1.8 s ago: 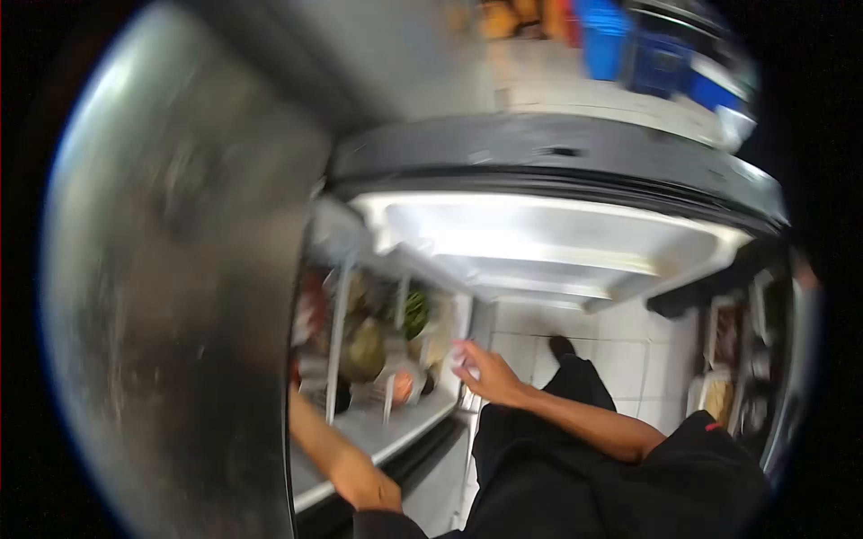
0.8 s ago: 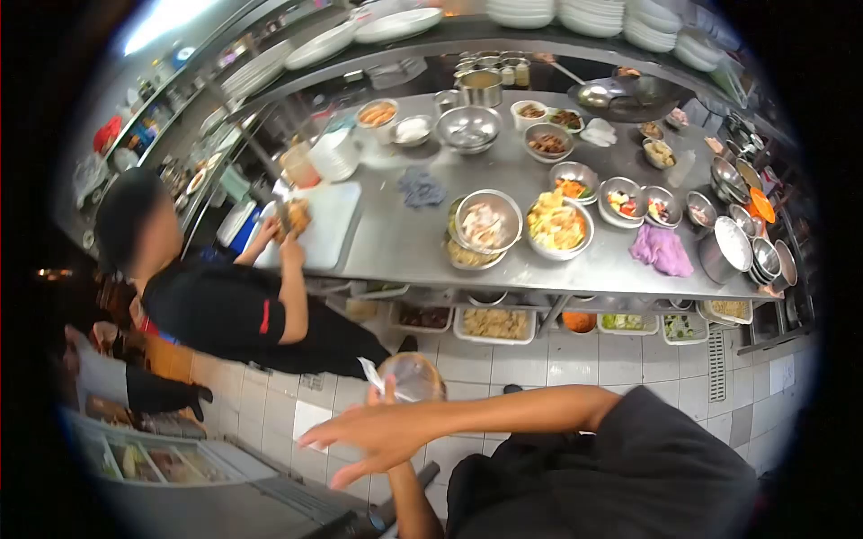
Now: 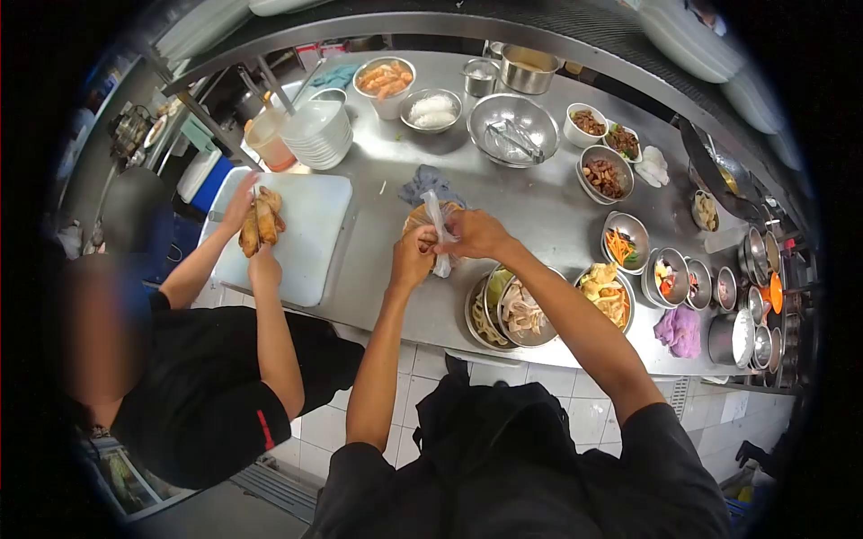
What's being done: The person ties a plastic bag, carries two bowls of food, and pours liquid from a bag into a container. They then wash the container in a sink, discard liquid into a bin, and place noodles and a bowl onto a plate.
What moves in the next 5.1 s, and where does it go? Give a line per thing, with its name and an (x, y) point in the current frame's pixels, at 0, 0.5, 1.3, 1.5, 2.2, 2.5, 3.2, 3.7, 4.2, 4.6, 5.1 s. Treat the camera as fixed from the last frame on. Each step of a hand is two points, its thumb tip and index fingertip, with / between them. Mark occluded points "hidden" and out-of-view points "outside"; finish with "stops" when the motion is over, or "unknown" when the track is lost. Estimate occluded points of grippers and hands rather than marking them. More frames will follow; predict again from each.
clear plastic bag: (437, 232) (444, 233) (439, 231) (442, 232) (448, 232) (447, 235) (443, 230) (444, 233) (441, 235) (442, 232) (454, 247)
right hand: (449, 241)/(455, 231) (462, 223)/(450, 220) (450, 237)/(447, 229) (453, 238)/(450, 229) (465, 239)/(464, 229) (467, 239)/(467, 231) (463, 241)/(462, 233) (460, 237)/(457, 232) (459, 243)/(453, 236) (453, 234)/(449, 227) (445, 241)/(442, 229)

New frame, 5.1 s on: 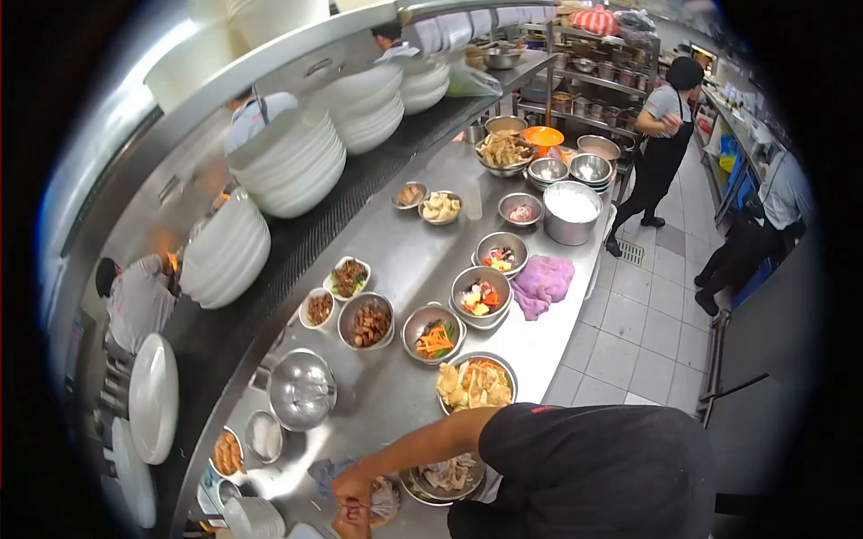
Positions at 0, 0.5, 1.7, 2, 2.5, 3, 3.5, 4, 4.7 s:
clear plastic bag: (375, 501) (375, 503) (363, 509) (359, 504) (352, 509) (364, 504) (368, 494) hidden hidden
round white bowl of meat: (318, 309) (318, 309) (318, 309) (318, 309) (318, 309) (318, 309) (319, 310) (320, 312) (451, 450)
square white bowl of meat and greens: (348, 278) (348, 278) (348, 278) (348, 278) (348, 278) (348, 278) (354, 270) (361, 260) (614, 466)
left hand: (359, 506)/(358, 508) (355, 508)/(354, 510) (370, 514)/(366, 519) (372, 534)/(371, 536) (352, 531)/(355, 534) outside (318, 334)/(317, 337) (310, 317)/(309, 317) (407, 467)/(408, 460)
right hand: (367, 506)/(357, 503) (369, 508)/(361, 504) (343, 497)/(336, 501) (344, 484)/(333, 483) (326, 482)/(323, 480) (330, 442)/(320, 440) (363, 269)/(364, 276) (369, 245)/(374, 251) (646, 452)/(631, 449)

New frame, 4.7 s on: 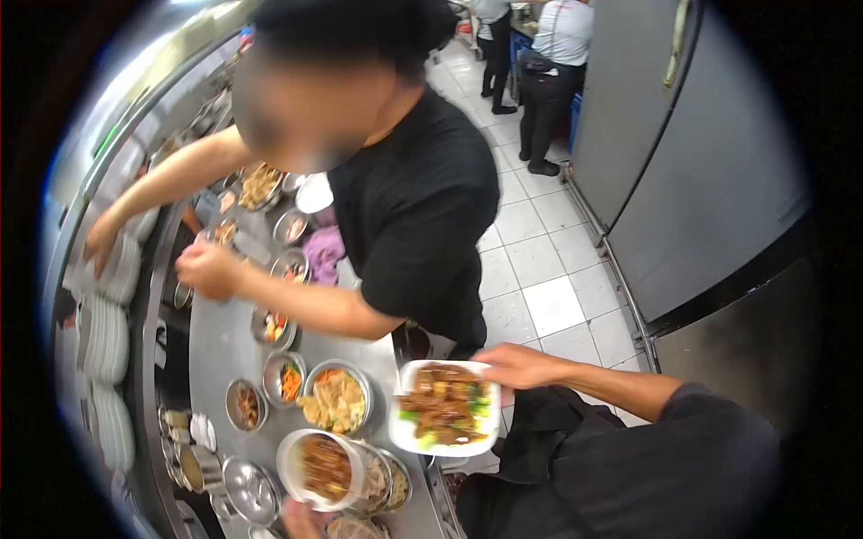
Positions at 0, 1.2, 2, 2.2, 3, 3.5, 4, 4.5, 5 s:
round white bowl of meat: (321, 469) (455, 71) (429, 31) (447, 16) (484, 5) hidden hidden hidden hidden
square white bowl of meat and greens: (445, 407) (506, 75) (454, 24) (468, 21) (492, 6) hidden hidden hidden hidden
left hand: (303, 500)/(305, 494) (444, 80)/(445, 82) (422, 35)/(422, 38) (440, 18)/(440, 20) (478, 7)/(479, 9) (470, 38)/(472, 40) (476, 54)/(477, 57) (488, 84)/(492, 89) (602, 165)/(608, 173)
right hand: (481, 371)/(469, 376) (524, 78)/(520, 81) (463, 26)/(462, 28) (476, 24)/(476, 25) (492, 9)/(496, 13) (460, 35)/(462, 39) (448, 64)/(447, 69) (421, 106)/(422, 106) (547, 145)/(549, 157)

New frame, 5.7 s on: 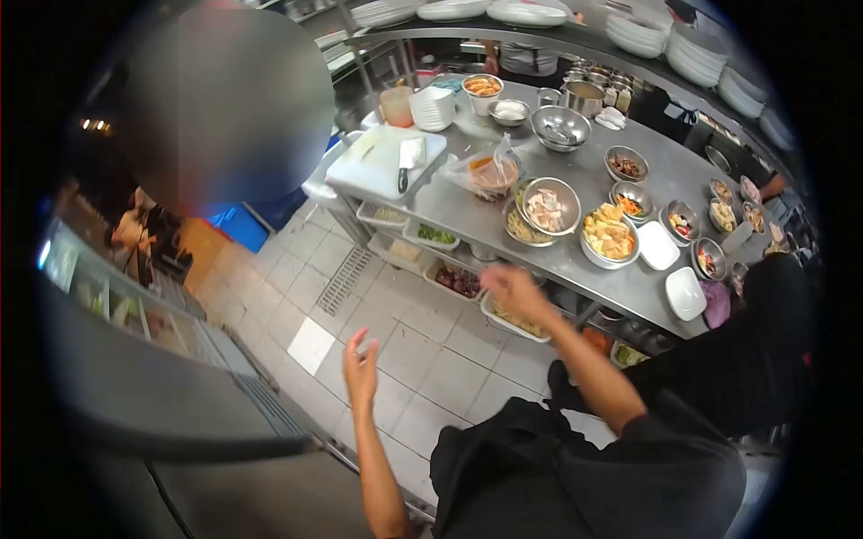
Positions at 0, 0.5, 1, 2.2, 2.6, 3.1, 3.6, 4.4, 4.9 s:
plastic tub of red sauce: (494, 175) (481, 157) (480, 159) (471, 159) stops
clear plastic bag: (487, 171) (480, 148) (471, 165) (456, 184) stops
left hand: (374, 342)/(368, 331) (474, 155)/(473, 155) (475, 152)/(477, 153) (474, 151)/(477, 139) (484, 154)/(484, 146) (479, 152)/(477, 143) (479, 153)/(476, 147) (476, 148)/(472, 145) (476, 142)/(471, 138)
right hand: (488, 283)/(486, 279) (481, 165)/(490, 154) (479, 156)/(496, 157) (481, 160)/(495, 150) (483, 164)/(492, 158) (476, 161)/(489, 150) (475, 169)/(494, 160) stops

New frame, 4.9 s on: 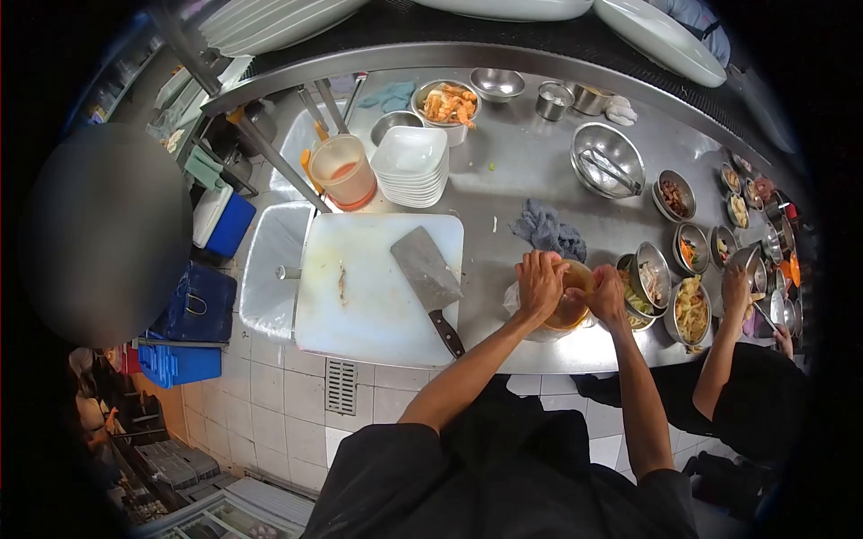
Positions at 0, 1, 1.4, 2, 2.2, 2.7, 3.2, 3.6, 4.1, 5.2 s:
round translucent yellow lid: (562, 295) (563, 283) (565, 295) (563, 294) (560, 294) (562, 297) (563, 300) (564, 300) (566, 300) (579, 302)
left hand: (565, 267)/(556, 260) (574, 283)/(559, 263) (559, 265)/(552, 260) (541, 262)/(544, 259) (543, 270)/(543, 266) (565, 275)/(562, 259) (566, 284)/(561, 262) (573, 272)/(569, 264) (561, 268)/(556, 266) (567, 283)/(561, 279)
right hand: (571, 295)/(596, 279) (574, 300)/(591, 289) (586, 292)/(599, 295) (570, 290)/(579, 258) (564, 286)/(581, 257) (578, 313)/(589, 316) (578, 303)/(597, 296) (576, 314)/(588, 320) (587, 303)/(597, 305) (583, 326)/(584, 331)

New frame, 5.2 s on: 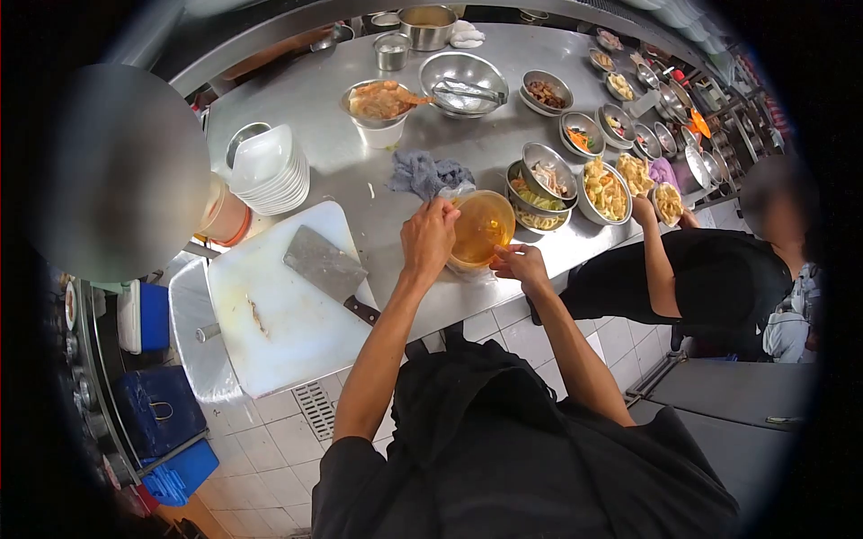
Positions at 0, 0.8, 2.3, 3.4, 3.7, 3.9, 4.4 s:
clear plastic bag: (472, 272) (472, 272) (472, 272) (472, 272) (472, 272) (472, 272) (464, 250)
round translucent yellow lid: (480, 226) (163, 360) hidden hidden hidden hidden hidden
plastic pitcher with orange sauce: (222, 213) (222, 213) (178, 166) (569, 84) (558, 58) (534, 52) (520, 52)
left hand: (456, 212)/(448, 212) (158, 381)/(153, 378) (175, 191)/(171, 196) (549, 87)/(529, 76) (388, 257)/(363, 260) (406, 298)/(387, 306) (472, 248)/(454, 250)
right hand: (496, 248)/(501, 252) (454, 270)/(453, 253) (554, 237)/(553, 229) (594, 99)/(593, 98) (577, 71)/(572, 71) (548, 49)/(544, 50) (497, 78)/(491, 85)

